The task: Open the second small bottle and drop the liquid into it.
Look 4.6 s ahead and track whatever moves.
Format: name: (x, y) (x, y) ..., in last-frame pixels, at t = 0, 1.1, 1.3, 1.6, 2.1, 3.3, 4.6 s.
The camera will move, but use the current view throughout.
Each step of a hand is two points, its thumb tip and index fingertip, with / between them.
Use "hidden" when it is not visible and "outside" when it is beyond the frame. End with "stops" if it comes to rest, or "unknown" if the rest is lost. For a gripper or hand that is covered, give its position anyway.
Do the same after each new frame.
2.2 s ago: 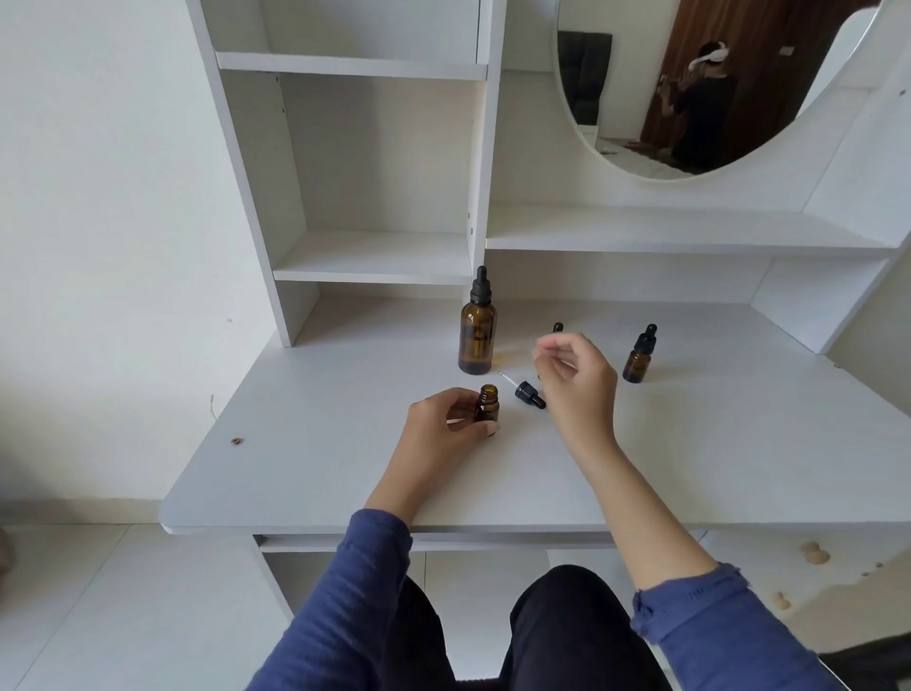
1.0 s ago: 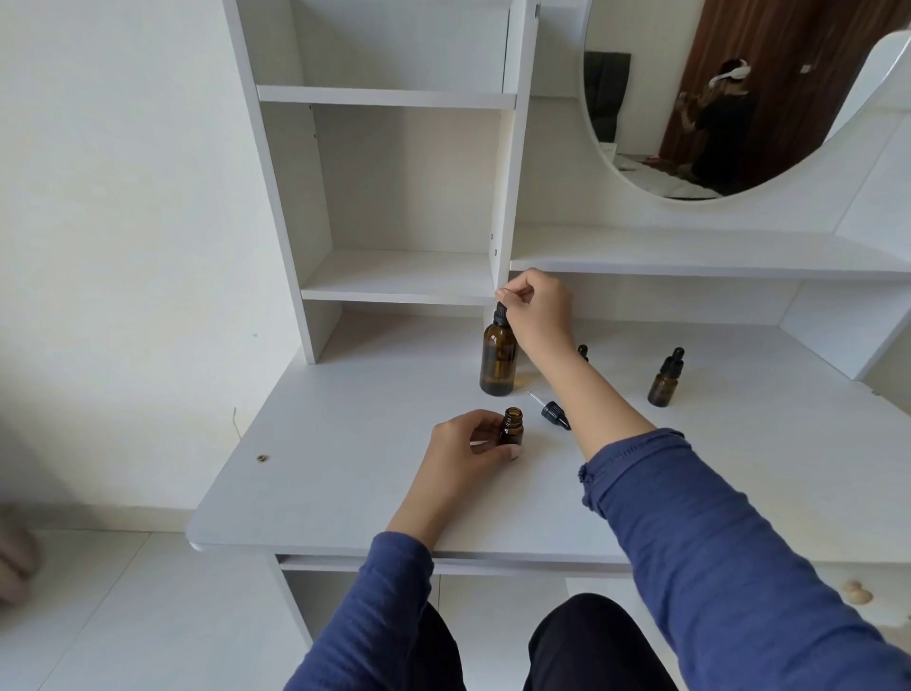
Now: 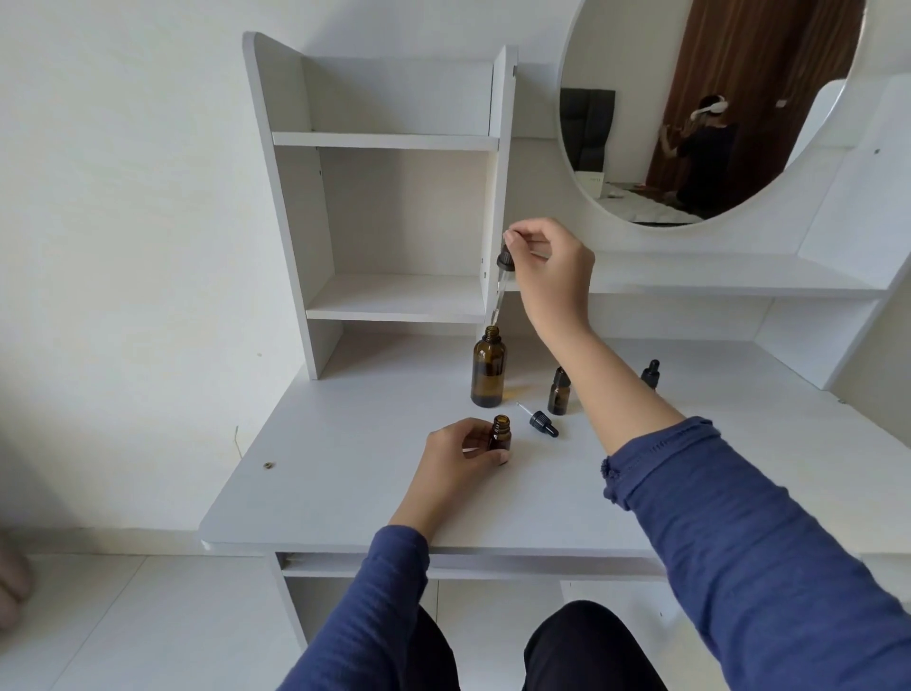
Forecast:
large glass dropper with black cap: (505, 262) (518, 344) (513, 339) (517, 276) (506, 265) (488, 330) (503, 270)
right hand: (517, 236)/(512, 234) (528, 318)/(518, 321) (521, 314)/(513, 316) (530, 251)/(525, 251) (519, 243)/(514, 242) (490, 310)/(488, 309) (515, 250)/(509, 246)

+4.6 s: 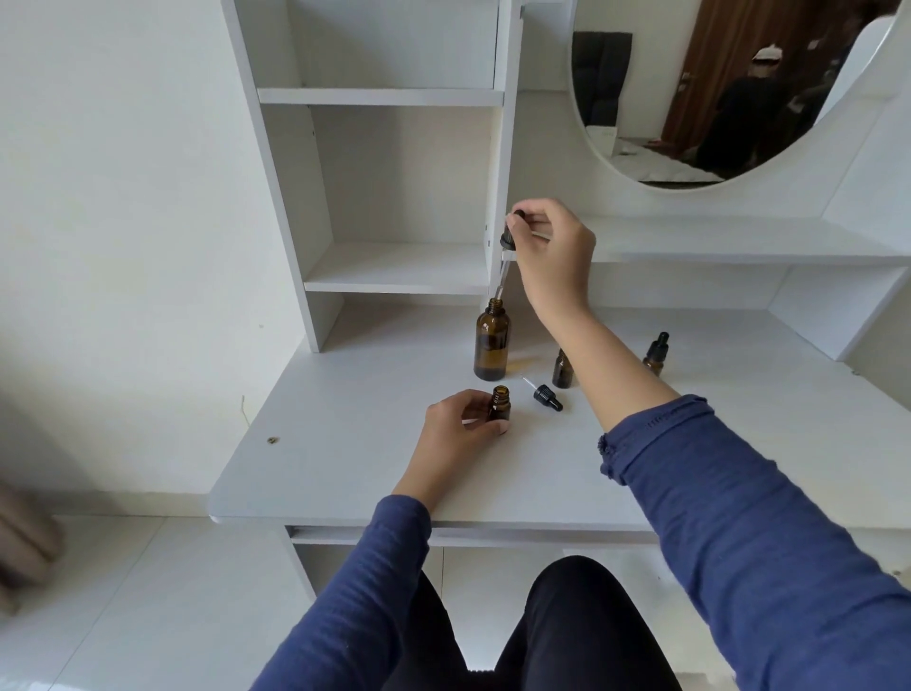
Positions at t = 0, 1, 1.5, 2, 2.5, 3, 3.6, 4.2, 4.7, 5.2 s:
large glass dropper with black cap: (508, 241) (531, 321) (525, 299) (512, 233) (493, 281) (494, 302) (493, 303) (514, 234) (525, 300) (518, 318)
right hand: (521, 220)/(515, 215) (542, 296)/(535, 298) (530, 273)/(523, 274) (528, 209)/(520, 208) (500, 264)/(492, 260) (498, 284)/(493, 284) (497, 284)/(492, 283) (526, 213)/(518, 205) (530, 274)/(525, 270) (523, 293)/(516, 295)

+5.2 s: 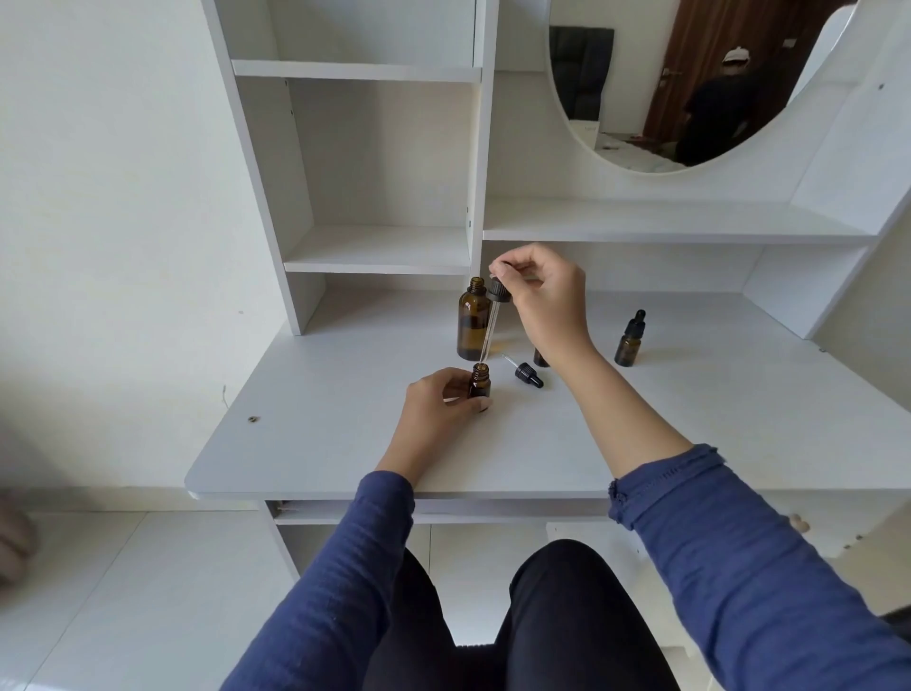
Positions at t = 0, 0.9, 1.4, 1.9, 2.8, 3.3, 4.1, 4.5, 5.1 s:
large glass dropper with black cap: (498, 292) (501, 207) (488, 226) (475, 274) stops
small black dropper cap: (527, 373) (527, 373) (527, 373) (527, 373) (528, 370) (531, 331) (484, 360) stops
right hand: (502, 267)/(496, 269) (517, 184)/(513, 182) (501, 204)/(495, 199) (482, 255)/(475, 253) (514, 370)/(523, 357) (516, 330)/(518, 327) (466, 359)/(477, 348) (466, 359)/(468, 345) (476, 366)/(489, 327)

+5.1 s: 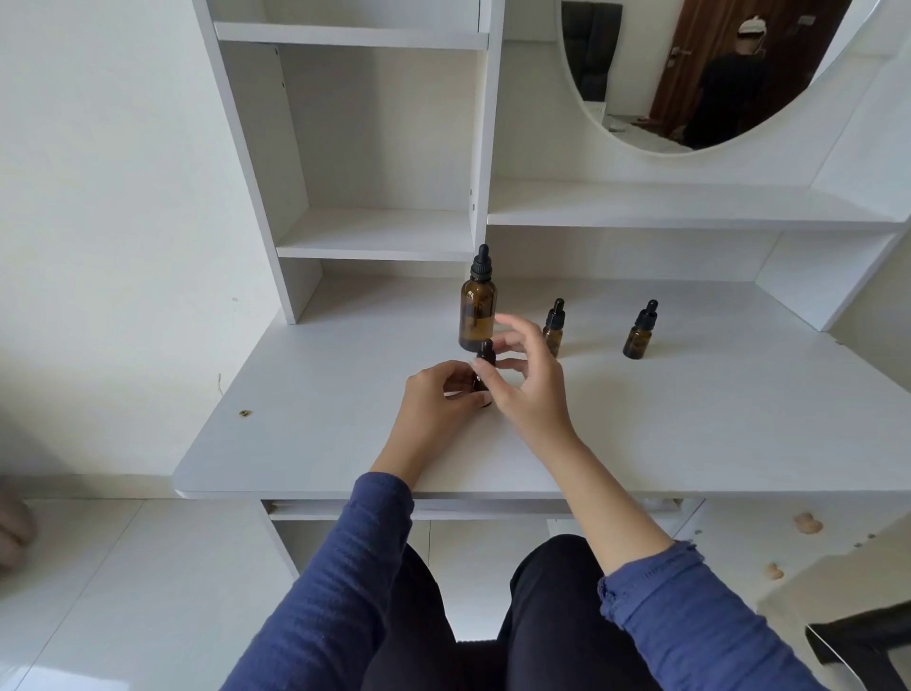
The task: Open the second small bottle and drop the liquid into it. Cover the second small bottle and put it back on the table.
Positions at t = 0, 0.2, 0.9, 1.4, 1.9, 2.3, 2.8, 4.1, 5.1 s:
small amber glass bottle: (481, 382) (483, 381) (480, 380) (489, 384) (600, 349) (590, 343) hidden (593, 339) (593, 339)
small black dropper cap: (485, 356) (484, 355) (486, 356) (500, 356) (616, 319) (604, 311) stops
small amber glass bottle: (551, 341) (551, 341) (551, 341) (551, 341) (551, 341) (551, 341) (551, 341) (476, 383) (477, 381)
small black dropper cap: (555, 315) (555, 315) (555, 315) (555, 315) (555, 315) (555, 315) (555, 315) (481, 351) (481, 354)
left hand: (487, 391)/(484, 376) (490, 392)/(485, 375) (489, 391)/(484, 377) (494, 394)/(495, 381) (476, 381)/(459, 349) (477, 382)/(460, 349) (475, 380)/(464, 352) (482, 390)/(485, 375) (485, 396)/(486, 375)
right hand: (479, 359)/(494, 318) (490, 352)/(489, 322) (489, 359)/(483, 332) (494, 355)/(497, 337) (611, 323)/(613, 308) (601, 315)/(600, 301) (550, 304)/(558, 281) (472, 354)/(485, 339) (484, 342)/(466, 324)

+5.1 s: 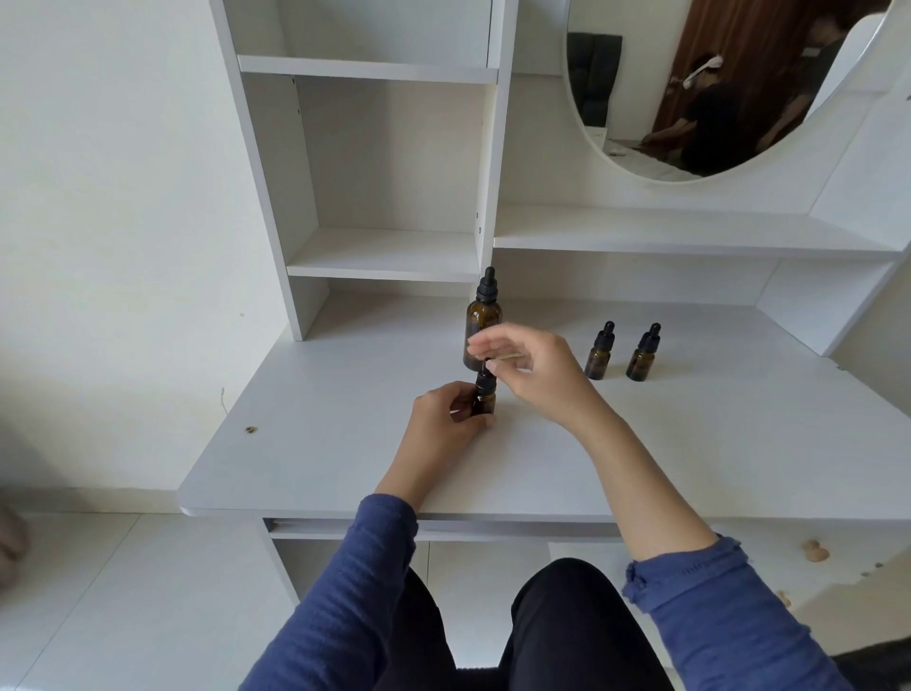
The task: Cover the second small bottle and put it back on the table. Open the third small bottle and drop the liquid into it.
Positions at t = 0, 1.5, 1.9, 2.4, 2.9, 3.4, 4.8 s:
large glass dropper with black cap: (487, 288) (487, 288) (487, 288) (482, 289) (483, 290) (488, 265) (524, 298)
small black dropper cap: (487, 375) (537, 375) stops
right hand: (490, 363)/(472, 345) (540, 376)/(549, 375) (536, 331)/(541, 328) (485, 271)/(486, 272) (485, 272)/(487, 275) (500, 246)/(495, 245) (536, 272)/(530, 269)

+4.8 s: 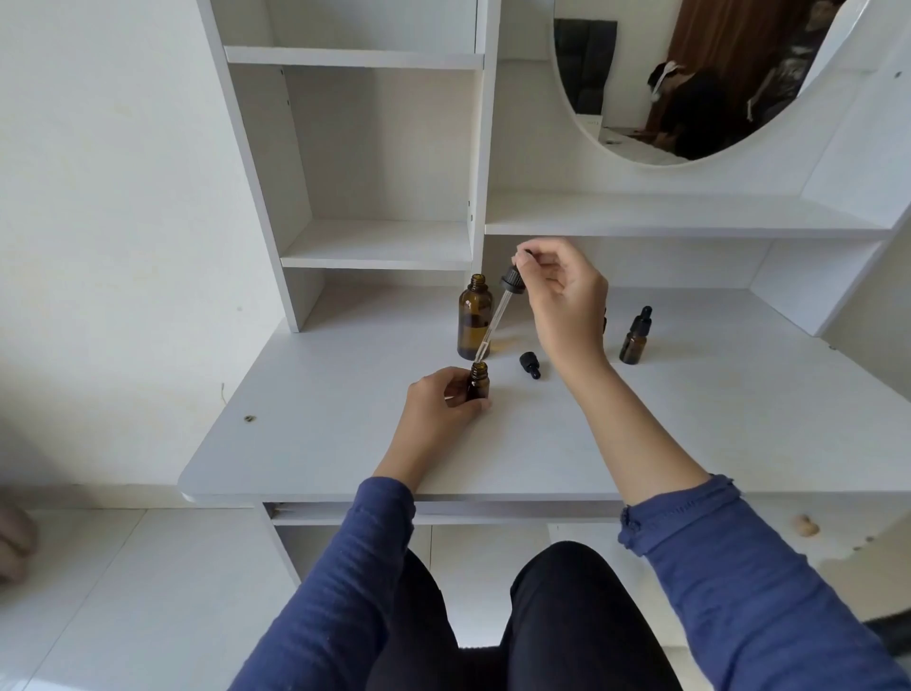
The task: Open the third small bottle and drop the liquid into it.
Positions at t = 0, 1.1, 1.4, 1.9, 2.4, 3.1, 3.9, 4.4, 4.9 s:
large glass dropper with black cap: (514, 282) (535, 196) (510, 207) (479, 267) (477, 278) (478, 262) (501, 251) (489, 284) (488, 253)
right hand: (525, 255)/(520, 253) (554, 173)/(549, 168) (529, 186)/(522, 183) (485, 248)/(479, 247) (485, 257)/(479, 260) (486, 241)/(480, 242) (510, 224)/(501, 225) (500, 258)/(493, 262) (499, 228)/(492, 230)

